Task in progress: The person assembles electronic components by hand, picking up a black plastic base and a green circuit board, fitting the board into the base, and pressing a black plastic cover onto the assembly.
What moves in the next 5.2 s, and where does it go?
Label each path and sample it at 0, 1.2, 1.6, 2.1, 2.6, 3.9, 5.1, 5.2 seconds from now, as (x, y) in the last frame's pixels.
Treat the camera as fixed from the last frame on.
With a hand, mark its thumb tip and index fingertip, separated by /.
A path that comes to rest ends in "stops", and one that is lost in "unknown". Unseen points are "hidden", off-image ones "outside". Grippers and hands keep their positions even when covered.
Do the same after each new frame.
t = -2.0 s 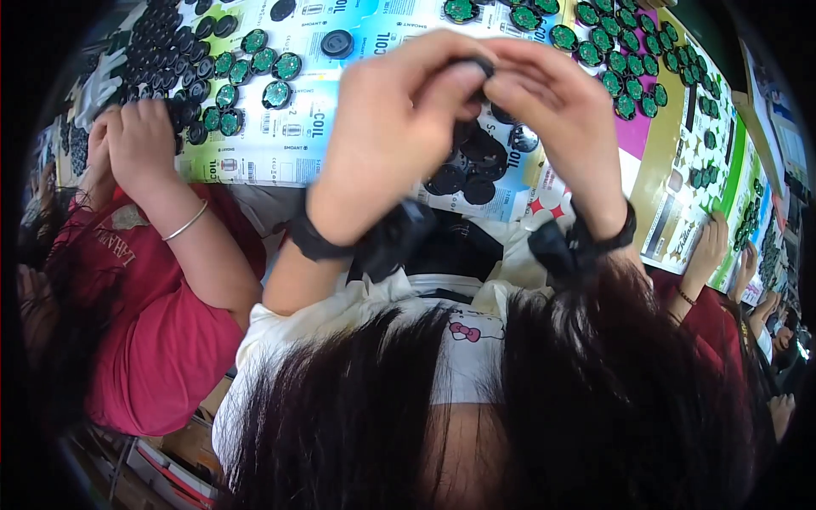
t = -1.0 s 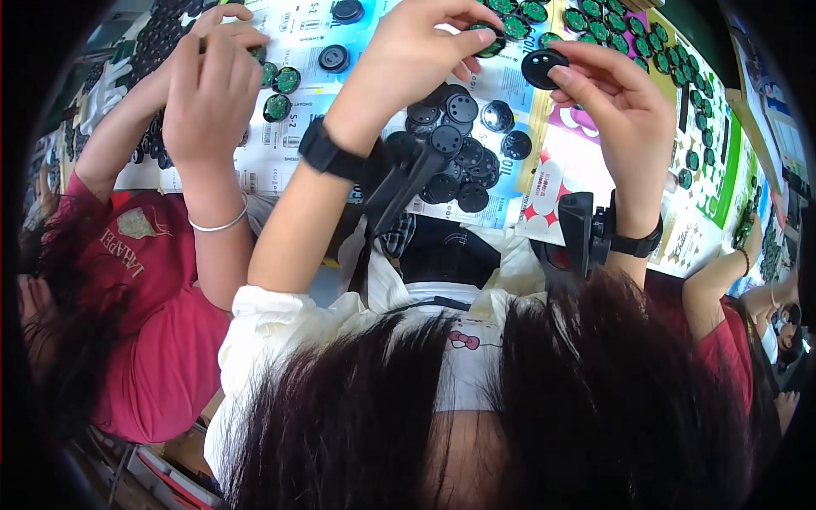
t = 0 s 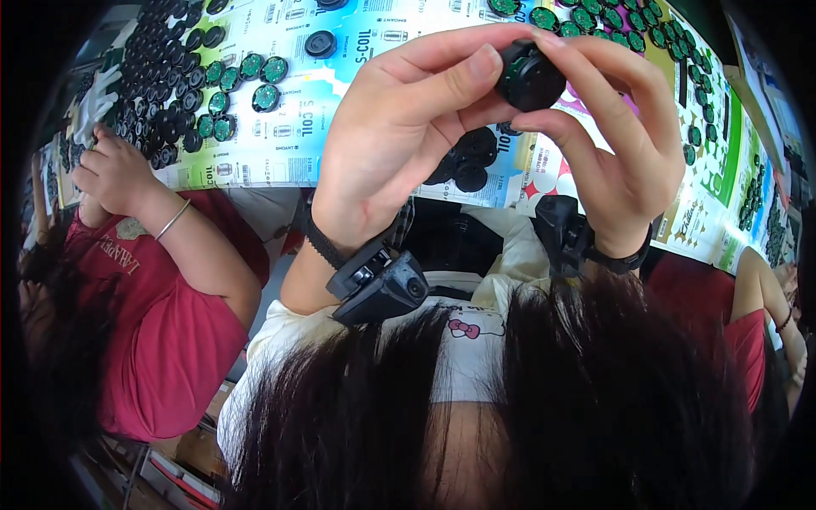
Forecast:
black base with green circuit board: (520, 71) (509, 73) (454, 29) hidden hidden (368, 21) stops
round black plastic cover: (535, 79) (514, 85) (457, 32) hidden hidden hidden hidden hidden
black base with green circuit board: hidden hidden hidden hidden outside (518, 78) (534, 91) (532, 92)
round black plastic cover: hidden hidden hidden (464, 80) (524, 41) (546, 85) (549, 97) (547, 97)
left hand: (487, 41)/(523, 30) (503, 75)/(516, 40) (449, 23)/(464, 2) outside outside (470, 27)/(537, 40) (505, 49)/(553, 82) (516, 51)/(555, 80)
right hand: (525, 118)/(539, 39) (514, 98)/(528, 42) (482, 69)/(477, 26) (467, 86)/(461, 64) (538, 46)/(536, 29) (535, 118)/(551, 34) (547, 140)/(544, 54) (548, 142)/(542, 55)

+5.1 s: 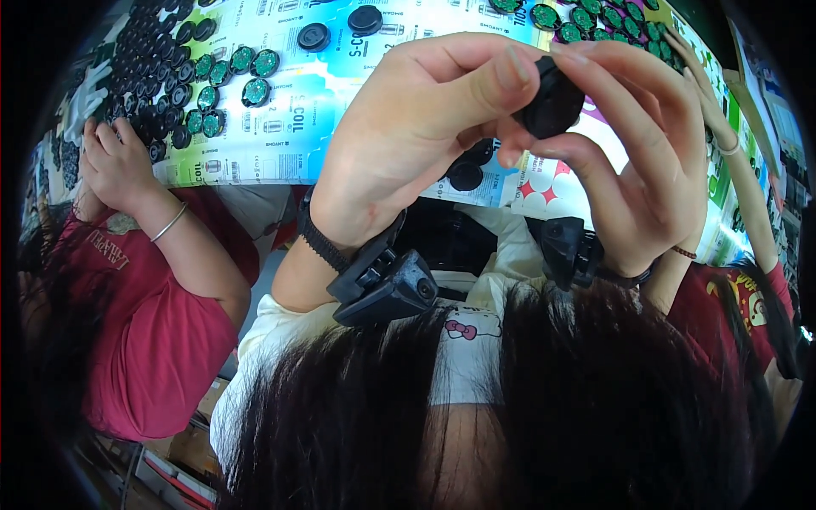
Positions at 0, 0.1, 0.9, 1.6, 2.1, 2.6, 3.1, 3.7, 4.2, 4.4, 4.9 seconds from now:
black base with green circuit board: (538, 93) (536, 95) (531, 113) (564, 131) (587, 157) (567, 138) (551, 140) (597, 150) (600, 168) (598, 167) (562, 144)
round black plastic cover: (553, 99) (551, 100) (522, 120) (567, 138) (589, 157) (555, 138) (534, 143) (590, 148) (596, 167) (594, 164) (552, 144)
left hand: (512, 49)/(557, 84) (524, 52)/(560, 81) (523, 119)/(528, 82) (546, 136)/(556, 82) (579, 169)/(574, 91) (563, 160)/(572, 98) (528, 131)/(554, 111) (581, 151)/(577, 99) (591, 190)/(581, 107) (592, 190)/(579, 108) (557, 154)/(570, 114)
right hand: (548, 142)/(551, 55) (549, 145)/(549, 56) (532, 145)/(539, 76) (547, 177)/(581, 91) (560, 195)/(618, 112) (553, 163)/(586, 108) (530, 162)/(556, 105) (570, 182)/(614, 114) (573, 197)/(625, 135) (575, 192)/(620, 134) (556, 165)/(585, 126)

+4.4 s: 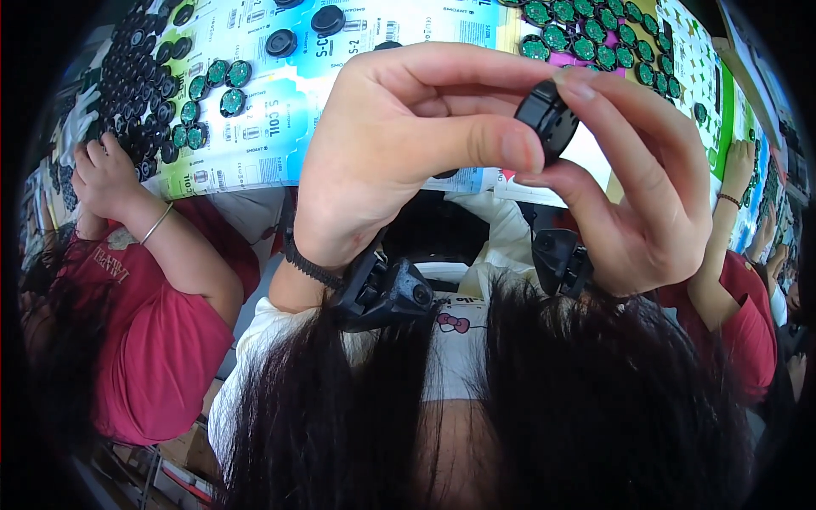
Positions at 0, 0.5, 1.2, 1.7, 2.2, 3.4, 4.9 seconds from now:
black base with green circuit board: (541, 121) (505, 106) (472, 68) (360, 66) (289, 77) stops
round black plastic cover: (555, 127) (510, 114) (472, 75) hidden hidden hidden hidden
black base with green circuit board: hidden hidden hidden hidden hidden (503, 84) (542, 116)
round black plastic cover: hidden hidden hidden hidden (485, 41) (543, 124) (556, 122)
left hand: (541, 150)/(538, 72) (513, 123)/(527, 80) (447, 84)/(462, 59) (350, 37)/(352, 6) outside (524, 99)/(532, 69) (525, 106)/(546, 87)
right hand: (544, 164)/(576, 87) (525, 138)/(540, 87) (527, 105)/(534, 56) (470, 81)/(457, 48) (494, 56)/(488, 32) (540, 143)/(538, 80) (525, 161)/(566, 80)

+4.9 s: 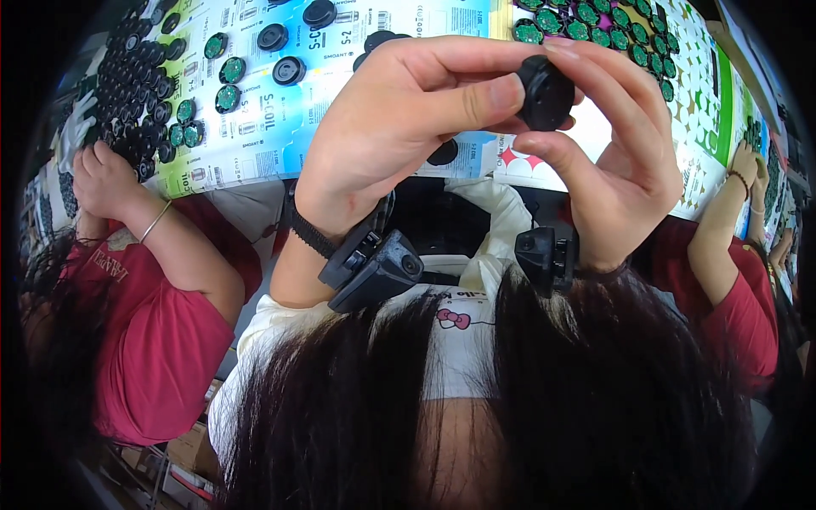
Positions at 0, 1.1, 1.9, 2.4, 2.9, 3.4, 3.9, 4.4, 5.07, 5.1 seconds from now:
black base with green circuit board: (534, 89) (494, 92) outside stops
round black plastic cover: (549, 97) (496, 105) hidden hidden hidden hidden hidden hidden hidden hidden
black base with green circuit board: hidden hidden outside outside (472, 21) (459, 13) (491, 23) (508, 27) (500, 58) (499, 58)
round black plastic cover: hidden hidden (381, 41) outside (539, 3) (525, 16) (557, 25) (528, 36) (505, 73) (504, 73)
left hand: (515, 79)/(539, 65) (483, 98)/(505, 80) outside outside outside (483, 14)/outside (452, 7)/outside (483, 20)/outside (493, 48)/(512, 29) (490, 47)/(510, 33)
right hand: (520, 139)/(556, 53) (506, 104)/(502, 63) (388, 52)/(374, 32) outside (567, 14)/outside (544, 33)/outside (529, 73)/outside (504, 101)/outside (479, 85)/outside (479, 89)/(515, 1)

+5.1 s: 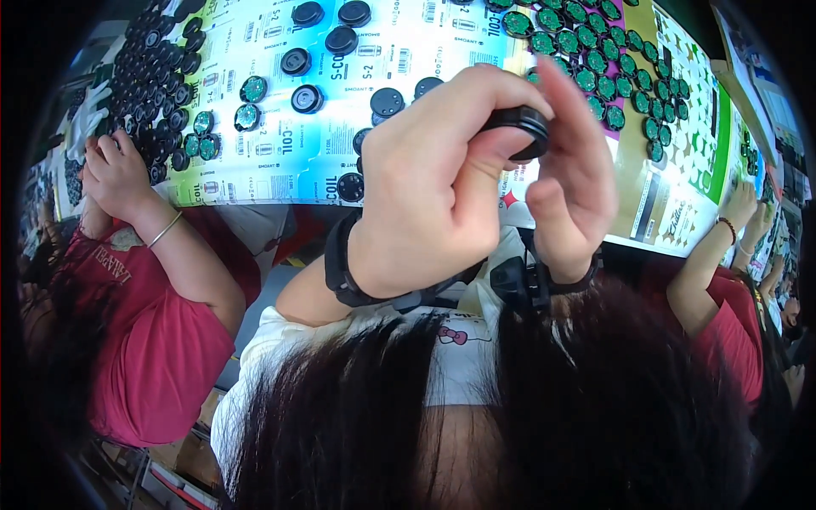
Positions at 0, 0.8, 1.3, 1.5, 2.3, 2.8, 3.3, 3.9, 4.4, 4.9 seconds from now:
black base with green circuit board: (516, 127) (530, 135) hidden hidden hidden (404, 61) stops
black base with green circuit board: hidden hidden hidden hidden (499, 13) (561, 104) (562, 127) (571, 142) (574, 132) (547, 134)
round black plastic cover: (481, 105) (481, 105) (481, 105) (481, 105) (571, 75) (593, 118) (605, 141) (586, 158) (589, 149) (555, 151)
left hand: (511, 119)/(529, 102) (507, 127)/(550, 119) (433, 54)/(452, 38) (394, 48)/(407, 33) (513, 22)/(513, 2) (585, 122)/(598, 82) (542, 105)/(559, 84) (560, 143)/(568, 87) (558, 125)/(575, 87) (549, 141)/(563, 108)
right hand: (495, 152)/(539, 77) (533, 154)/(532, 79) (528, 92)/(543, 44) (492, 116)/(487, 75) (566, 88)/(559, 61) (554, 125)/(586, 72) (558, 149)/(609, 98) (535, 176)/(597, 113) (543, 161)/(595, 103) (564, 148)/(582, 94)

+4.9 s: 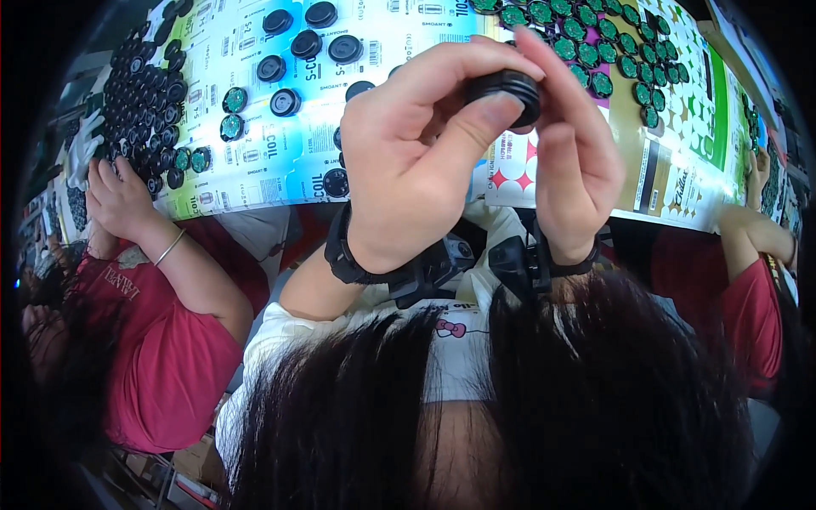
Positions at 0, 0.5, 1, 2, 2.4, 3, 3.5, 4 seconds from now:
black base with green circuit board: (502, 92) (505, 61) (459, 40) (358, 13) stops
round black plastic cover: (505, 105) (506, 69) hidden hidden hidden hidden hidden hidden
black base with green circuit board: hidden hidden hidden (514, 69) (512, 99) (522, 90) (519, 90) (499, 100)
round black plastic cover: hidden hidden (468, 108) (552, 81) (553, 105) (541, 108) (536, 107) (504, 118)
left hand: (510, 102)/(524, 67) (496, 72)/(513, 41) (360, 11)/outside (524, 82)/(536, 55) (475, 69)/(504, 44) (481, 79)/(490, 55) (485, 86)/(517, 50) (488, 101)/(508, 67)
right hand: (531, 109)/(539, 47) (530, 80)/(525, 39) (473, 130)/(461, 95) (555, 91)/(562, 53) (525, 125)/(561, 55) (522, 164)/(572, 75) (518, 141)/(542, 63) (507, 122)/(534, 54)

